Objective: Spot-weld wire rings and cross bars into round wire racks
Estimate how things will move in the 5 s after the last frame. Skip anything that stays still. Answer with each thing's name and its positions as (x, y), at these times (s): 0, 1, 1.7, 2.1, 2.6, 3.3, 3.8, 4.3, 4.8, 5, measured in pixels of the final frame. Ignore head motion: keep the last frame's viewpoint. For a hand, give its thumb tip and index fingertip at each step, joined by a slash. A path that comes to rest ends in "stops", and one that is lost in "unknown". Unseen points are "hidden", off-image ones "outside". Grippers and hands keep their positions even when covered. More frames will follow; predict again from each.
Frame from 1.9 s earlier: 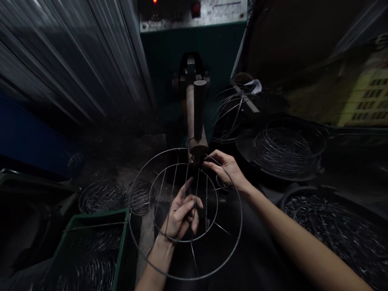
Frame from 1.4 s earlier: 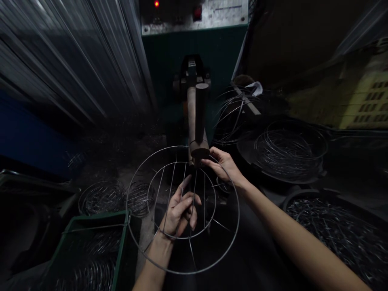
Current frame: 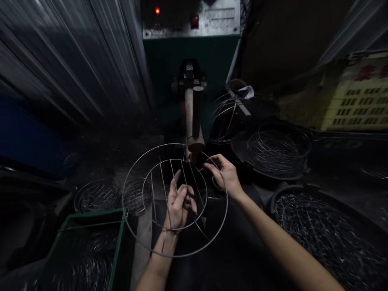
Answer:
round wire rack with cross bars: (175, 196) (170, 186) (173, 194) (173, 189) (173, 187) (171, 187) (170, 185) (169, 183) (172, 186) (173, 187)
left hand: (187, 186)/(179, 171) (174, 171)/(180, 165) (180, 171)/(180, 177) (178, 168)/(178, 173) (175, 169)/(176, 171) (170, 169)/(167, 171) (167, 166)/(165, 168) (169, 167)/(166, 168) (169, 170)/(166, 173) (169, 170)/(167, 173)
right hand: (205, 163)/(206, 162) (210, 165)/(209, 161) (205, 160)/(205, 161) (201, 154)/(202, 157) (213, 173)/(209, 165) (202, 160)/(203, 161) (200, 156)/(201, 158) (204, 156)/(203, 155) (215, 173)/(211, 167) (214, 171)/(211, 165)

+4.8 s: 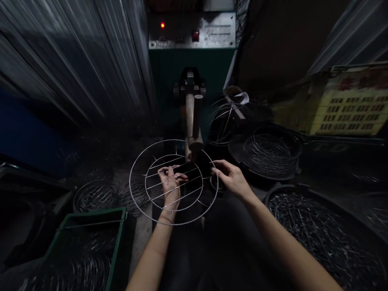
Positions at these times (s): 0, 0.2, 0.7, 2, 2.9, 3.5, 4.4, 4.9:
left hand: (171, 167)/(169, 170) (172, 167)/(169, 170) (172, 170)/(169, 172) (171, 171)/(165, 173) (174, 170)/(165, 174) (164, 164)/(177, 160) (177, 173)/(173, 164) (171, 173)/(173, 163)
right hand: (213, 170)/(210, 165) (213, 168)/(209, 164) (214, 172)/(212, 170) (211, 179)/(209, 175) (200, 156)/(201, 156) (207, 184)/(207, 181) (198, 156)/(202, 156) (211, 169)/(209, 162)

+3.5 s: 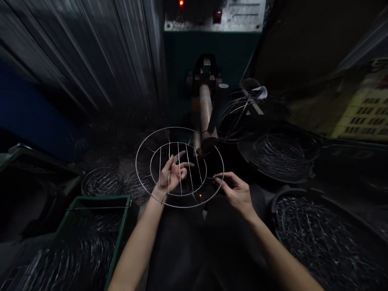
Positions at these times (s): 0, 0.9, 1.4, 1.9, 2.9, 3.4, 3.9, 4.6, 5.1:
round wire rack with cross bars: (179, 168) (180, 175) (181, 173) (181, 176) (178, 172) (178, 175) (177, 164) (176, 167) (181, 180)
left hand: (173, 156)/(186, 153) (186, 166)/(182, 157) (180, 165)/(182, 156) (190, 175)/(175, 162) (186, 178)/(173, 160) (190, 177)/(169, 169) (189, 166)/(168, 160) (189, 171)/(168, 162) (190, 183)/(171, 173)
right hand: (217, 180)/(217, 177) (209, 150)/(212, 151) (222, 165)/(220, 157) (216, 157)/(217, 156) (219, 166)/(218, 158) (214, 161)/(216, 161) (211, 152)/(212, 154) (219, 178)/(216, 175) (223, 191)/(223, 191)

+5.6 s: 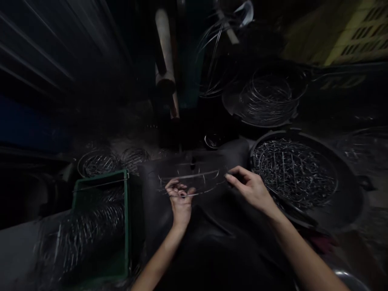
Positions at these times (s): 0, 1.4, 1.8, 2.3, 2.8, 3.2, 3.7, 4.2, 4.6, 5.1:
round wire rack with cross bars: (190, 181) (198, 182) stops
large wire ring: hidden (216, 95) (212, 104) (205, 108) (217, 105) (218, 125) (212, 154) (205, 193) (205, 193) (202, 171)
left hand: (191, 185)/(177, 181) (166, 183)/(172, 168) (199, 126)/(201, 114) (216, 118)/(211, 119) (219, 121)/(208, 121) (227, 143)/(231, 139) (214, 216)/(225, 201) (194, 197)/(198, 174) (193, 196)/(194, 186) (191, 168)/(192, 165)
right hand: (225, 174)/(226, 177) (243, 96)/(236, 99) (241, 109)/(229, 111) (233, 114)/(223, 112) (256, 109)/(245, 107) (260, 122)/(248, 118) (260, 126)/(246, 119) (230, 190)/(216, 181) (222, 195)/(211, 186) (221, 180)/(214, 177)

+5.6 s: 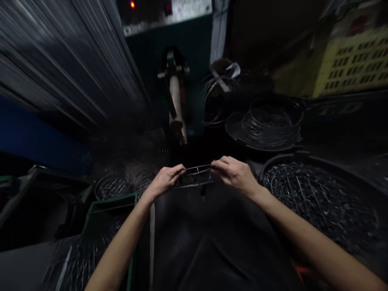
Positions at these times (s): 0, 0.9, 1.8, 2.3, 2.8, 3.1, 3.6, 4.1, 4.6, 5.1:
round wire rack with cross bars: (196, 177) (187, 157) (187, 155) (187, 157) (187, 156) (186, 154) (185, 155) (187, 161) (182, 163) (184, 164)
large wire ring: (198, 170) (184, 149) (183, 147) (183, 149) (183, 148) (182, 146) (183, 145) (185, 149) (180, 153) (181, 156)
left hand: (185, 173)/(183, 179) (173, 152)/(174, 157) (173, 149)/(174, 154) (173, 150)/(173, 155) (173, 148)/(173, 154) (172, 146)/(172, 152) (172, 145)/(171, 151) (166, 151)/(169, 156) (161, 159)/(164, 154) (179, 155)/(182, 156)
right hand: (213, 169)/(210, 167) (196, 146)/(196, 147) (196, 144)/(195, 145) (196, 146)/(195, 146) (196, 145)/(195, 144) (195, 143)/(195, 143) (199, 142)/(196, 140) (202, 146)/(202, 146) (192, 157)/(196, 156) (189, 153)/(189, 155)

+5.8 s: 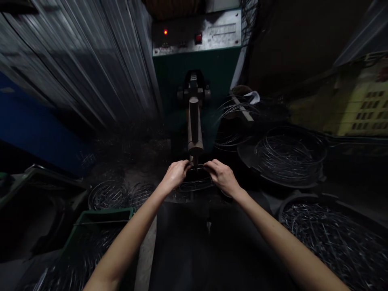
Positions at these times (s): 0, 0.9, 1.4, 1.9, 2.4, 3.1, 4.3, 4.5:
large wire ring: (194, 172) (202, 171) (196, 171) stops
left hand: (191, 166)/(190, 171) (191, 164)/(191, 168) (192, 171)/(190, 165) stops
right hand: (205, 168)/(203, 169) (227, 166)/(223, 164) (207, 172)/(206, 172) (205, 172)/(202, 171) (203, 172)/(201, 171) (201, 168)/(199, 166) (206, 170)/(200, 168) (206, 170)/(199, 168)

